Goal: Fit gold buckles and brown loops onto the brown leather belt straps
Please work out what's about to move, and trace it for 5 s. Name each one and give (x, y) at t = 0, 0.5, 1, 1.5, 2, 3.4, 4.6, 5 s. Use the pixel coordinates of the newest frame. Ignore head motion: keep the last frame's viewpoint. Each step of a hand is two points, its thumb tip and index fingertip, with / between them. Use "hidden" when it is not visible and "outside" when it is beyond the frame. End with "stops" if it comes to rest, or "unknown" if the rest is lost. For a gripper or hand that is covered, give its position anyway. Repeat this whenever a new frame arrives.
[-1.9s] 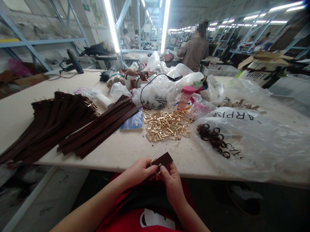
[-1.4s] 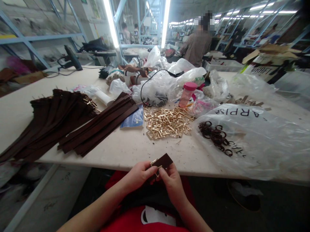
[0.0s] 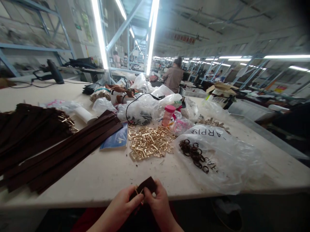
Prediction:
brown leather belt strap: (146, 185) (148, 182) (145, 180) (143, 174) (141, 181) hidden hidden hidden
gold buckle: (140, 195) (145, 183) (145, 183) (144, 176) (142, 183) hidden hidden hidden
brown leather loop: hidden hidden (188, 151) (157, 165) (150, 172) hidden hidden hidden
left hand: (144, 195)/(142, 200) (147, 183)/(144, 176) (147, 182)/(147, 182) (145, 175)/(144, 174) (144, 185)/(143, 183) unknown
right hand: (145, 189)/(145, 188) (150, 187)/(145, 184) (188, 154)/(186, 155) (157, 173)/(156, 173) (151, 176)/(149, 166) unknown

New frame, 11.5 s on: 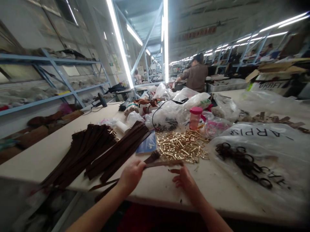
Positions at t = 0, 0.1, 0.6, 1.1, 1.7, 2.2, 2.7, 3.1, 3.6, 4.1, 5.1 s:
brown leather belt strap: (148, 165) (160, 183) (158, 209) (175, 175) (174, 174) (178, 177) (173, 178) (174, 182) (175, 183) (172, 175) (167, 180)
brown leather loop: hidden hidden hidden hidden (225, 158) (192, 165) (187, 169) (185, 172) (185, 174) (173, 177) (170, 179)
left hand: (142, 168)/(145, 169) (153, 189)/(155, 190) (183, 195)/(182, 190) (172, 177)/(173, 176) (172, 177)/(173, 176) (176, 180)/(179, 181) (172, 181)/(173, 183) (173, 185)/(174, 187) (174, 185)/(175, 189) (172, 175)/(173, 176) (168, 175)/(169, 180)
right hand: (181, 169)/(177, 167) (181, 172)/(180, 176) (189, 188)/(190, 190) (249, 160)/(247, 156) (225, 161)/(226, 163) (196, 165)/(194, 162) (188, 171)/(188, 168) (186, 177)/(184, 166) (188, 171)/(184, 171) (175, 174)/(173, 177) unknown

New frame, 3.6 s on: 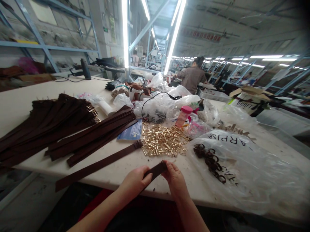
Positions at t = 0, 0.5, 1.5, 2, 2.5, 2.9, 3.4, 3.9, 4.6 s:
brown leather belt strap: (153, 173) (150, 165) (145, 169) (146, 168) (145, 168) (145, 168) (142, 166) (142, 169) (149, 172)
brown leather loop: (164, 166) (151, 167) (148, 169) (148, 170) (148, 169) hidden hidden hidden hidden
gold buckle: hidden hidden hidden hidden hidden hidden (167, 144) (154, 168) (156, 179)
left hand: (151, 175)/(151, 178) (151, 165)/(152, 166) (147, 164)/(147, 169) (147, 165)/(147, 169) (148, 163)/(147, 169) (147, 164)/(146, 168) (145, 164)/(144, 165) (147, 165)/(145, 168) (151, 171)/(149, 172)
right hand: (167, 163)/(163, 163) (154, 164)/(151, 167) unknown

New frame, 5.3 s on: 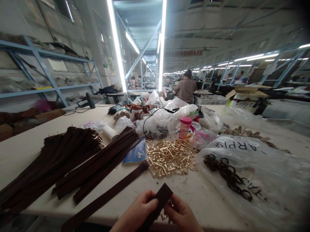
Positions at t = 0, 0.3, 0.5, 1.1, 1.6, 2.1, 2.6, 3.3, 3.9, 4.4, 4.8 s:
brown leather belt strap: (160, 200) (159, 201) (160, 201) (162, 207) (162, 205) (164, 203) (166, 201) (165, 208) (165, 210) (168, 200) (165, 204)
gold buckle: (168, 206) (169, 191) (168, 190) (164, 197) (168, 200) (164, 206) (162, 206) (162, 213) (163, 215) (163, 209) (163, 209)
left hand: (159, 201)/(158, 203) (159, 198)/(160, 202) (161, 200)/(163, 204) (163, 206)/(164, 216) (163, 208)/(162, 214) (165, 208)/(163, 211) (165, 211)/(163, 217) (163, 216)/(161, 219) (163, 208)/(163, 218) (167, 209)/(163, 214) (167, 206)/(164, 196)
right hand: (165, 204)/(162, 200) (173, 190)/(172, 186) (172, 190)/(170, 186) (167, 200)/(165, 197) (171, 193)/(170, 196) (174, 194)/(169, 202) (168, 205)/(168, 201) (168, 213)/(166, 206) (167, 212)/(165, 210) (169, 204)/(166, 203) (170, 216)/(164, 203)

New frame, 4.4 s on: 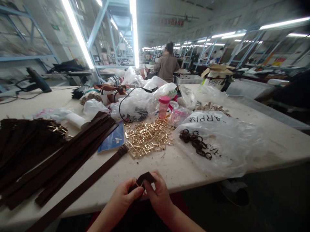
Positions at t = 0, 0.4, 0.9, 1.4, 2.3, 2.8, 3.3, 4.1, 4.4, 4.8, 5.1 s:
brown leather belt strap: (144, 179) (142, 183) (143, 188) (144, 186) (142, 182) (142, 185) (143, 188) (141, 187) (141, 190) (140, 197) (141, 200)
gold buckle: (139, 188) (139, 188) (143, 195) (143, 192) (141, 189) (143, 193) (145, 197) (146, 195) (145, 181) (153, 183) (154, 183)
brown leather loop: hidden hidden hidden (204, 141) (150, 173) (149, 179) (146, 185) (144, 187) hidden hidden hidden
left hand: (143, 187)/(140, 192) (143, 184)/(141, 176) (145, 192)/(144, 190) (145, 190)/(143, 189) (143, 184)/(142, 184) (144, 189)/(143, 186) (146, 192)/(147, 187) (142, 185)/(142, 172) (143, 189)/(141, 177) (144, 201)/(145, 197) (146, 203)/(149, 192)
right hand: (145, 182)/(142, 182) (145, 193)/(140, 183) (201, 144)/(202, 145) (201, 142)/(200, 140) (150, 170)/(146, 168) (151, 170)/(145, 173) (146, 177)/(141, 166) (145, 180)/(145, 182) (145, 185)/(140, 188) (146, 185)/(155, 189) (147, 189)/(142, 184)

